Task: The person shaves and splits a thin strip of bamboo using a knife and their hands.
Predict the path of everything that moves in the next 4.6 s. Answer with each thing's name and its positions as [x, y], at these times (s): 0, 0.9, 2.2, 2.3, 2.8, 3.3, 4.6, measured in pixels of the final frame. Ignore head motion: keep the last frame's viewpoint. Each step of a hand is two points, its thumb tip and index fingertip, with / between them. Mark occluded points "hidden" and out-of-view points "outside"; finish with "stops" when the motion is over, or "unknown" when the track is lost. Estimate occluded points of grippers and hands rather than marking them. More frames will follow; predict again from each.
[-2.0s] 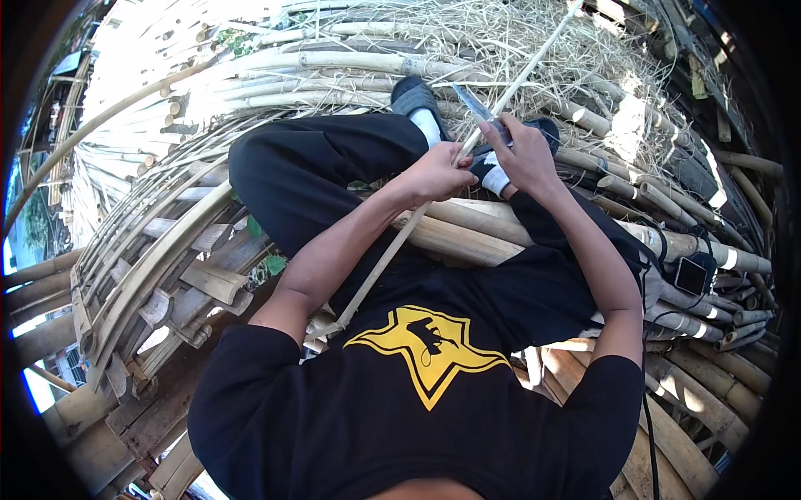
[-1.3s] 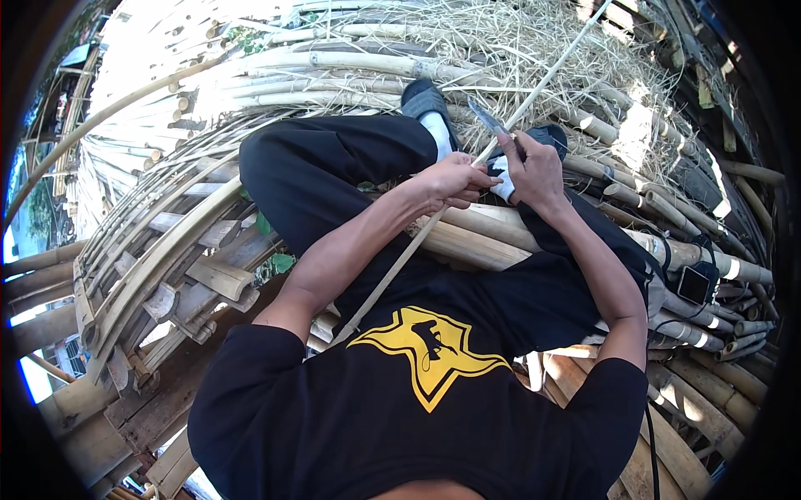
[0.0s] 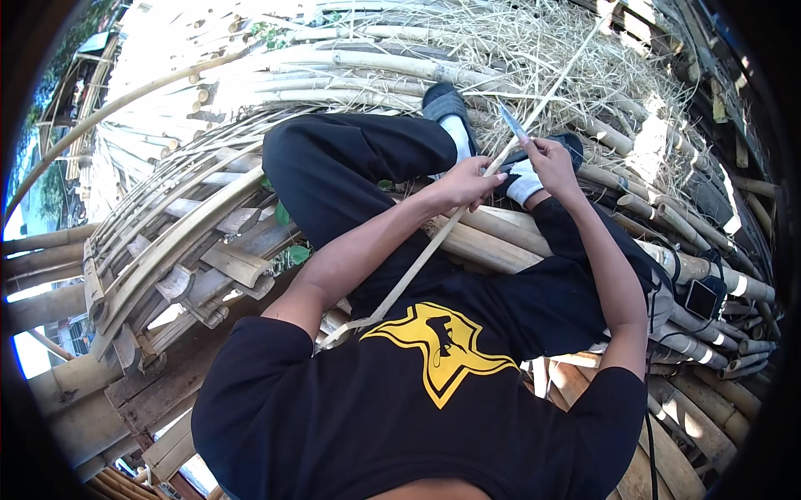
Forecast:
thin bamboo strip: [493, 167] [490, 159] [497, 163] [486, 158] [486, 156] [491, 150] [484, 123]
knife with black handle: [519, 132] [498, 138] [510, 145] [498, 143] [542, 134] [538, 127] [548, 87]
left hand: [506, 177]/[497, 180] [485, 165]/[480, 179] [490, 170]/[488, 187] [481, 163]/[481, 180] [496, 131]/[493, 161] [495, 164]/[491, 175] [491, 134]/[483, 142]
right hand: [524, 136]/[531, 150] [507, 137]/[511, 161] [516, 146]/[521, 163] [507, 147]/[513, 161] [535, 141]/[543, 151] [539, 144]/[540, 150] [559, 99]/[567, 109]

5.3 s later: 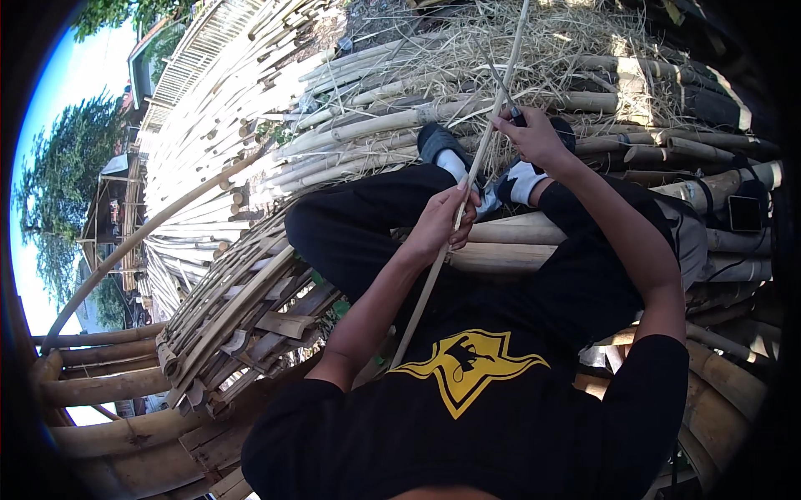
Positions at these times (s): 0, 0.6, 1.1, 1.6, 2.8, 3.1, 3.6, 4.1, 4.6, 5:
thin bamboo strip: [472, 177] [449, 174] [443, 183] [478, 176] [481, 196] [457, 186] [468, 147] [463, 151] [439, 168] [456, 165]
knife with black handle: [509, 102] [471, 160] [576, 58] [509, 99] [639, 58] [502, 94] [483, 113] [479, 140] [487, 92] [494, 111]
left hand: [466, 187]/[479, 199] [445, 160]/[459, 173] [430, 199]/[445, 213] [467, 179]/[483, 193] [464, 242]/[469, 250] [449, 219]/[455, 224] [471, 159]/[477, 168] [464, 156]/[471, 165] [446, 178]/[451, 186] [454, 181]/[453, 182]
right hand: [493, 119]/[499, 128] [487, 165]/[501, 163] [569, 54]/[572, 80] [495, 116]/[502, 131] [612, 58]/[614, 77] [508, 92]/[522, 110] [484, 125]/[492, 134] [500, 132]/[514, 130] [510, 99]/[520, 109] [516, 116]/[528, 123]

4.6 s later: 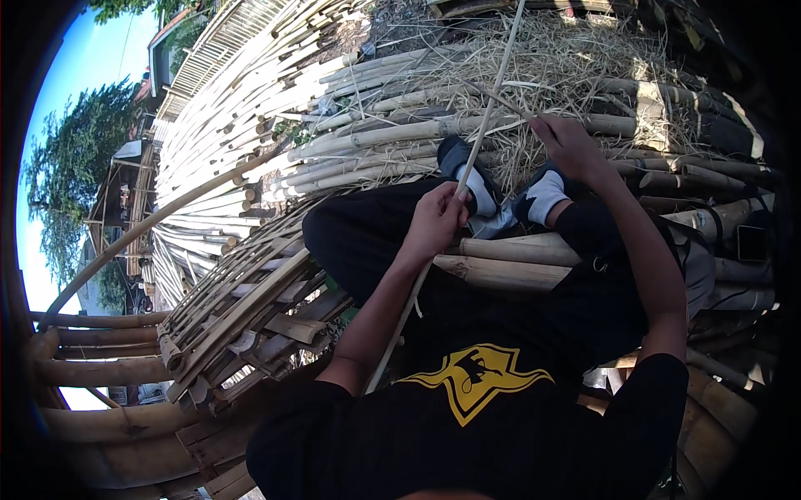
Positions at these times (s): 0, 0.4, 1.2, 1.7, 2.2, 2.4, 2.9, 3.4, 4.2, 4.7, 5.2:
thin bamboo strip: [463, 182] [480, 181] [471, 185] [471, 194] [475, 193] [475, 196] [475, 195] [475, 193] [477, 193] [483, 193] [490, 171]
knife with black handle: [516, 110] [521, 129] [477, 215] [474, 220] [479, 218] [479, 220] [478, 217] [482, 217] [483, 218] [485, 218] [482, 190]
black smartphone: [753, 244] [753, 244] [753, 244] [753, 244] [743, 244] [745, 245] [741, 243] [739, 182] [756, 214] [761, 228] [749, 239]
left hand: [469, 192]/[474, 201] [477, 197]/[476, 198] [456, 193]/[473, 212] [467, 202]/[481, 216] [471, 200]/[485, 214] [473, 201]/[485, 216] [474, 201]/[485, 215] [475, 199]/[487, 212] [475, 199]/[486, 214] [485, 200]/[495, 215] [494, 174]/[501, 190]
right hand: [538, 119]/[547, 130] [541, 136]/[552, 144] [594, 125]/[602, 131] [754, 236]/[761, 261] [752, 222]/[765, 245] [751, 223]/[765, 246] [747, 229]/[768, 258] [736, 206]/[763, 195] [743, 225]/[766, 235] [741, 194]/[760, 197] [508, 204]/[510, 181]

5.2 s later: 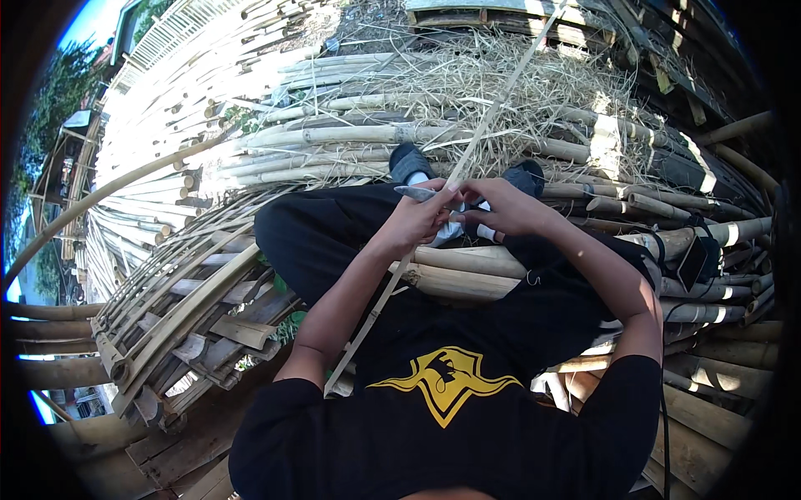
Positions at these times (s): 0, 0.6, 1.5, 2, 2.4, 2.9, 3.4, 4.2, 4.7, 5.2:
thin bamboo strip: [452, 182] [450, 155] [489, 202] [485, 197] [471, 184] [469, 183] [460, 175] [461, 178] [459, 170] [464, 174]
knife with black handle: [441, 200] [493, 129] [530, 137] [508, 157] [504, 146] [503, 153] [524, 121] [480, 174] [496, 136] [488, 138]
left hand: [456, 186]/[461, 202] [459, 160]/[467, 160] [485, 203]/[499, 205] [483, 197]/[494, 207] [470, 184]/[475, 197] [468, 183]/[470, 197] [464, 184]/[466, 196] [461, 177]/[466, 189] [456, 173]/[461, 184] [462, 177]/[464, 189]
right hand: [465, 216]/[467, 194] [508, 155]/[513, 163] [512, 146]/[518, 160] [499, 164]/[495, 176] [513, 162]/[524, 166] [518, 157]/[528, 160] [526, 144]/[534, 148] [497, 179]/[508, 180] [509, 149]/[520, 152] [500, 158]/[510, 165]

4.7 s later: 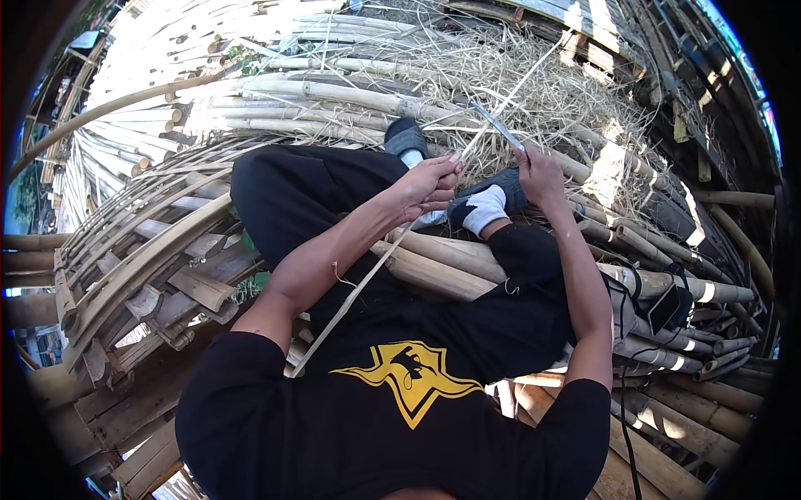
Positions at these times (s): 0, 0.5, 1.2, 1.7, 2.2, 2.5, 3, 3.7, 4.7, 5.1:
thin bamboo strip: [461, 157] [465, 163] [464, 177] [475, 173] [468, 173] [460, 204] [414, 244] [417, 238] [405, 225] [408, 228]
knife with black handle: [506, 132] [496, 132] [568, 123] [486, 159] [510, 156] [511, 167] [536, 153] [549, 132] [425, 196] [447, 202]
left hand: [457, 159]/[459, 172] [462, 165]/[461, 178] [459, 175]/[459, 188] [464, 172]/[464, 188] [467, 175]/[470, 187] [470, 191]/[469, 211] [429, 265]/[417, 268] [413, 278]/[405, 278] [427, 258]/[419, 207] [403, 245]/[401, 244]
right hand: [516, 149]/[525, 155] [504, 156]/[512, 165] [554, 136]/[557, 150] [512, 164]/[519, 168] [496, 156]/[495, 175] [489, 168]/[494, 178] [511, 145]/[520, 157] [526, 129]/[534, 139] [415, 213]/[417, 225] [431, 212]/[427, 223]

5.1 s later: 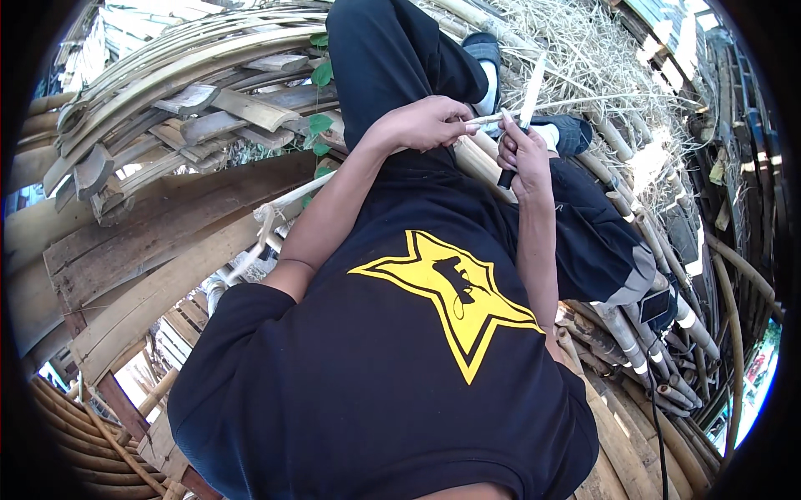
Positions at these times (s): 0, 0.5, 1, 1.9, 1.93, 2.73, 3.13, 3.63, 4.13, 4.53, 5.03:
thin bamboo strip: [483, 121] [475, 116] [488, 108] [462, 89] [468, 81] [511, 86] [471, 82] [500, 89] [468, 68] [502, 79] [508, 79]
knife with black handle: [527, 112] [502, 119] [509, 108] [660, 114] [686, 116] [522, 91] [602, 105] [516, 87] [646, 135] [527, 88] [511, 89]
left hand: [477, 133]/[470, 134] [481, 119]/[471, 124] [493, 111]/[482, 116] [479, 98]/[470, 107] [480, 91]/[470, 100] [509, 96]/[499, 96] [477, 87]/[471, 95] [493, 97]/[479, 102] [469, 74]/[462, 84] [497, 87]/[487, 92] [496, 90]/[487, 92]
right hand: [509, 116]/[501, 124] [502, 138]/[509, 142] [506, 117]/[516, 137] [627, 108]/[632, 124] [656, 114]/[659, 131] [528, 104]/[533, 110] [596, 117]/[599, 132] [517, 104]/[525, 114] [630, 135]/[628, 149] [527, 102]/[535, 117] [519, 99]/[527, 100]

